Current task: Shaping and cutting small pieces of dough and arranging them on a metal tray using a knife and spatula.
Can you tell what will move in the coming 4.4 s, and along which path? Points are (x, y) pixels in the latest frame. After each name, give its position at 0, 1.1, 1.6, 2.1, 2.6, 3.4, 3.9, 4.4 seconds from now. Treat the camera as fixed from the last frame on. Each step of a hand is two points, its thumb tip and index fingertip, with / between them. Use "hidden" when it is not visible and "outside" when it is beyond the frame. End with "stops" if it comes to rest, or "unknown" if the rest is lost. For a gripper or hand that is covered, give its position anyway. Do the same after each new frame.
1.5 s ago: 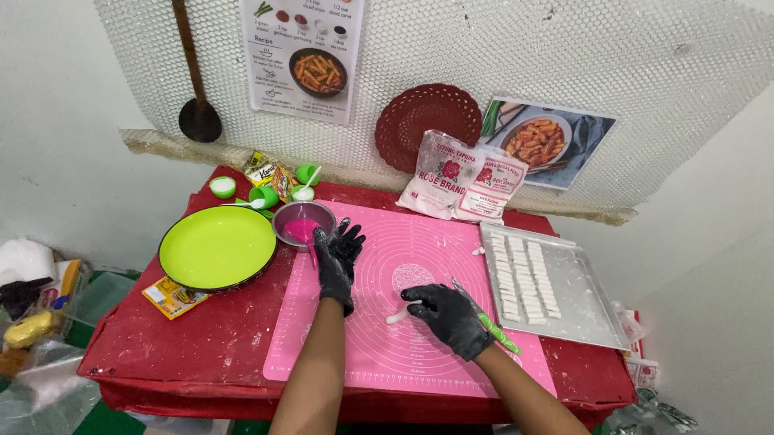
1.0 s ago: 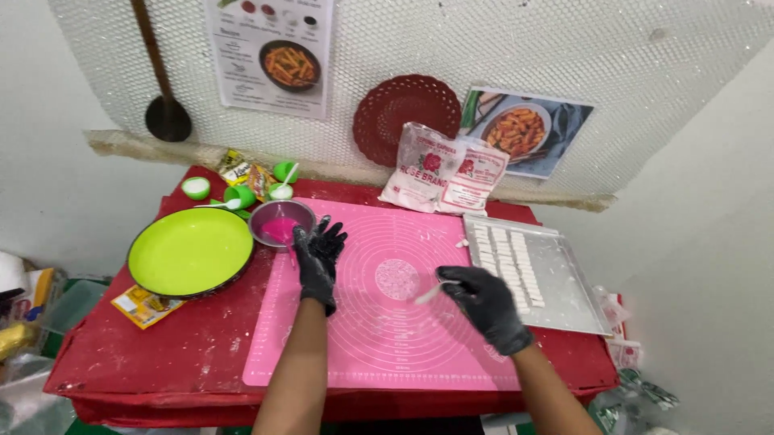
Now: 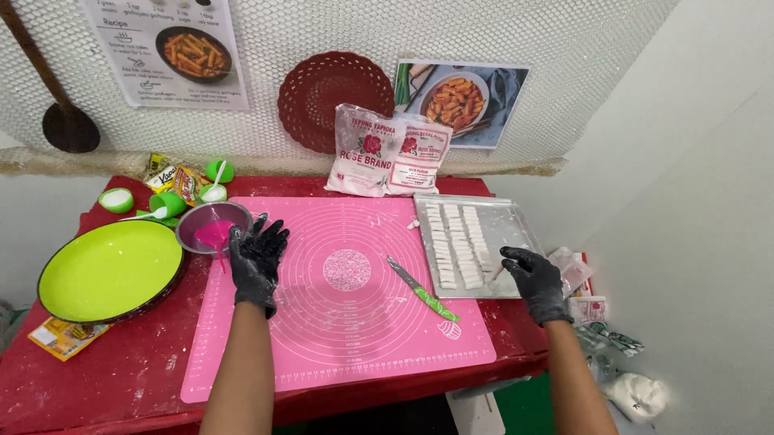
knife with green handle: (421, 291) (421, 291) (421, 291) (421, 291) (418, 290) (436, 306) (515, 310) (513, 311)
right hand: (500, 259)/(504, 250) (510, 264)/(512, 258) (515, 270)/(516, 268) (534, 265)/(534, 258) (422, 313)/(428, 289) (439, 325)/(450, 317) (524, 331)/(527, 311) (522, 335)/(526, 313)

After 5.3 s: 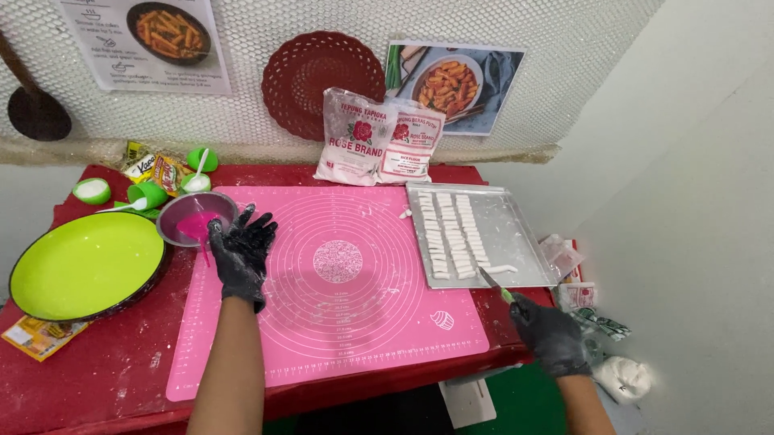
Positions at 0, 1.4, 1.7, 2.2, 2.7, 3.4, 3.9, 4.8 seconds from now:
knife with green handle: (504, 292) (427, 296) (425, 296) (514, 289) (518, 298) stops
right hand: (512, 307)/(513, 296) (439, 314)/(437, 291) (437, 318)/(435, 292) (523, 308)/(525, 291) (526, 317)/(530, 302) (528, 316)/(532, 302) (526, 308)/(530, 300) (531, 304)/(534, 314)

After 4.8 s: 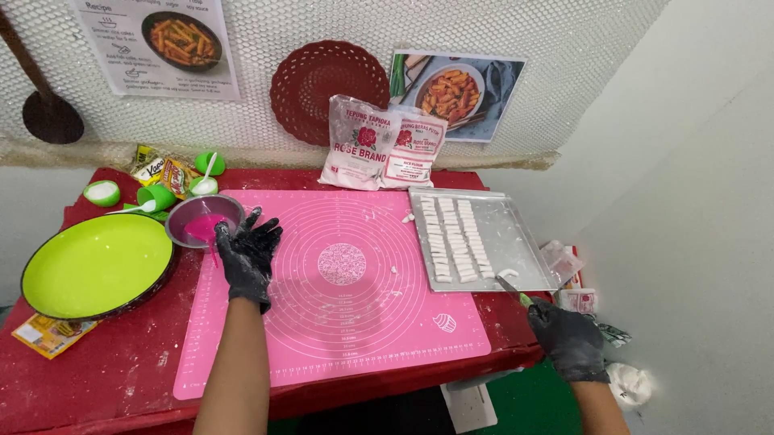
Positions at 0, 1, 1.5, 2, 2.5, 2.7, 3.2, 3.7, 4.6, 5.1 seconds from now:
knife with green handle: (524, 298) (407, 320) stops
rolled white dough strip: (509, 273) (509, 273) (503, 273) (507, 272) (509, 265) (509, 236) (480, 197) stops
left hand: (221, 224)/(258, 211) (220, 223)/(258, 211) (219, 222)/(257, 210) (222, 221)/(259, 211) (223, 223)/(260, 211) (234, 221)/(265, 213) (253, 224)/(279, 221) (267, 228)/(303, 235) (270, 230)/(306, 238) (272, 232)/(308, 240)
right hand: (532, 307)/(535, 317) (439, 329)/(435, 310) (509, 279)/(503, 260) (510, 274)/(511, 262) (510, 258)/(509, 251) (510, 226)/(512, 221) (484, 187)/(485, 184) (488, 190)/(483, 187) (493, 205)/(483, 197) (498, 199)/(482, 196)

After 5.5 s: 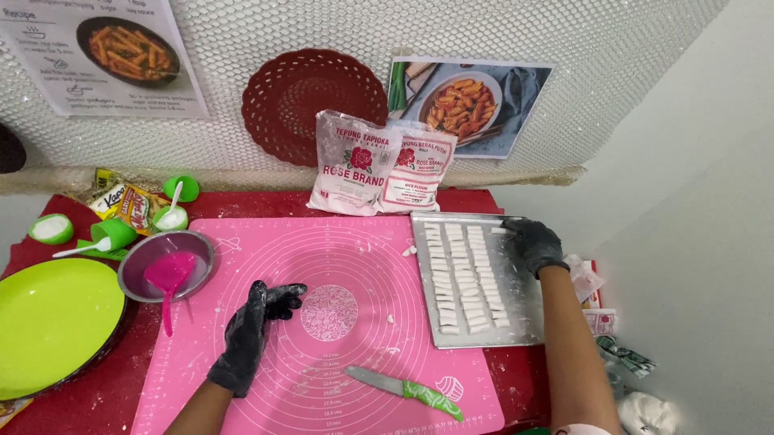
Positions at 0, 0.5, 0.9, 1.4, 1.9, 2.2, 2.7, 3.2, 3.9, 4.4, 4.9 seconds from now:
knife with green handle: (405, 388) (405, 388) (410, 385) (446, 351) (525, 246) (515, 250) (517, 251) (528, 254) (524, 268) hidden hidden
right hand: (519, 236)/(503, 223) (441, 349)/(435, 343) (417, 388)/(416, 350) (438, 360)/(433, 335) (522, 255)/(527, 237) (514, 259)/(516, 242) (517, 260)/(519, 243) (527, 261)/(532, 249) (505, 235)/(496, 221) (499, 231)/(492, 221) (495, 230)/(488, 221)

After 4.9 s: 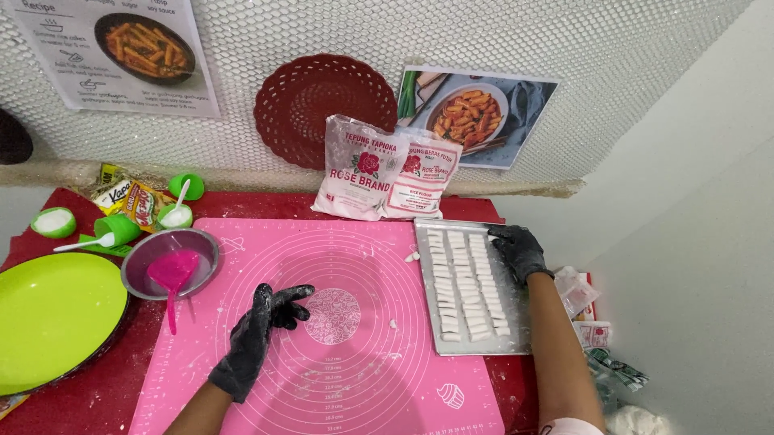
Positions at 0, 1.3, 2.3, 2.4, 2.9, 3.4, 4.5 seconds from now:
knife with green handle: hidden (524, 280) (540, 279) (545, 279) (527, 268) (521, 271) (538, 269)
right hand: (497, 240)/(489, 231) (505, 241)/(493, 231) (531, 277)/(533, 279) (536, 278)/(537, 281) (522, 265)/(520, 265) (515, 267)/(516, 268) (531, 266)/(528, 267)

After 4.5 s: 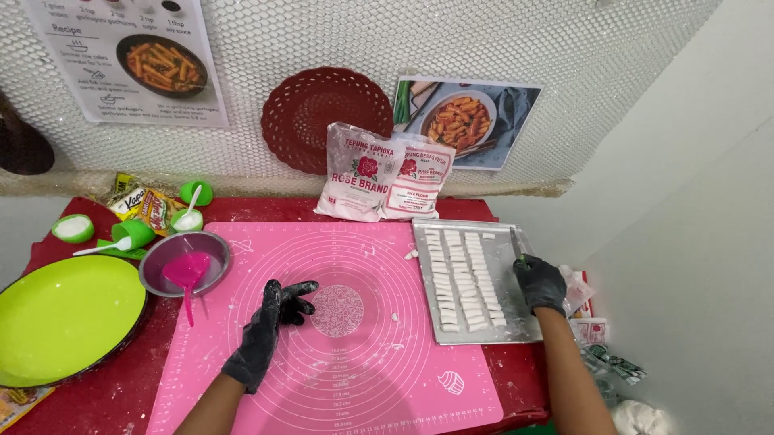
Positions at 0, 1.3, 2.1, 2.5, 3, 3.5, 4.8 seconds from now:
knife with green handle: (521, 257) (415, 321) (373, 350) stops
rolled white dough strip: (495, 236) (495, 236) (495, 236) (495, 236) (384, 322) hidden hidden
left hand: (270, 283)/(313, 286) (274, 284)/(317, 287) (273, 279)/(310, 281) (272, 278)/(310, 280) (272, 278)/(309, 279) (269, 278)/(304, 279) (300, 271)/(328, 260)
right hand: (521, 261)/(519, 263) (423, 331)/(424, 311) (405, 257)/(402, 253) (407, 268)/(401, 258) (389, 319)/(392, 309) (372, 328)/(379, 307) (304, 295)/(312, 286)

